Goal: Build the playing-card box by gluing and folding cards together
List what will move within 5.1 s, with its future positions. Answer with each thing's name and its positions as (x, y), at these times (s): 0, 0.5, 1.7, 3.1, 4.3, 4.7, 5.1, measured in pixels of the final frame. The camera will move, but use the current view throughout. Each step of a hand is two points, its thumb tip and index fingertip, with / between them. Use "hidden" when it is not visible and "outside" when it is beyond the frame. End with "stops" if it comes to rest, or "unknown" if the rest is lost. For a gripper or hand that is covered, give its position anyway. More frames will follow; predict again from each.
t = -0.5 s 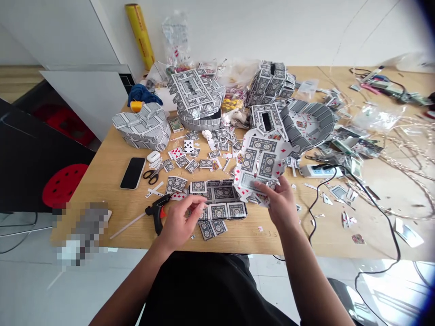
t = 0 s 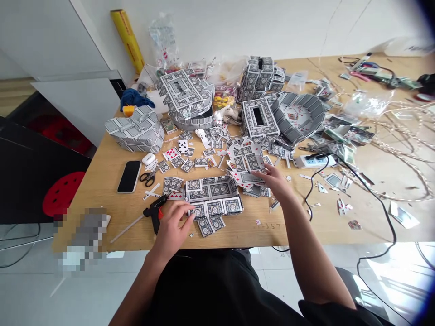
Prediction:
small stack of cut playing cards: (210, 225) (210, 225) (206, 227) (215, 236) (230, 178) (253, 200) (249, 212)
left hand: (193, 214)/(196, 209) (199, 219)/(201, 210) (208, 238)/(195, 222) (212, 247)/(210, 237) (192, 192)/(192, 189) (194, 189)/(194, 188) (192, 188)/(192, 186)
right hand: (252, 172)/(254, 164) (244, 194)/(241, 186) (212, 214)/(209, 202) (222, 236)/(221, 225) (233, 174)/(229, 164) (255, 197)/(249, 188) (208, 208)/(205, 201)

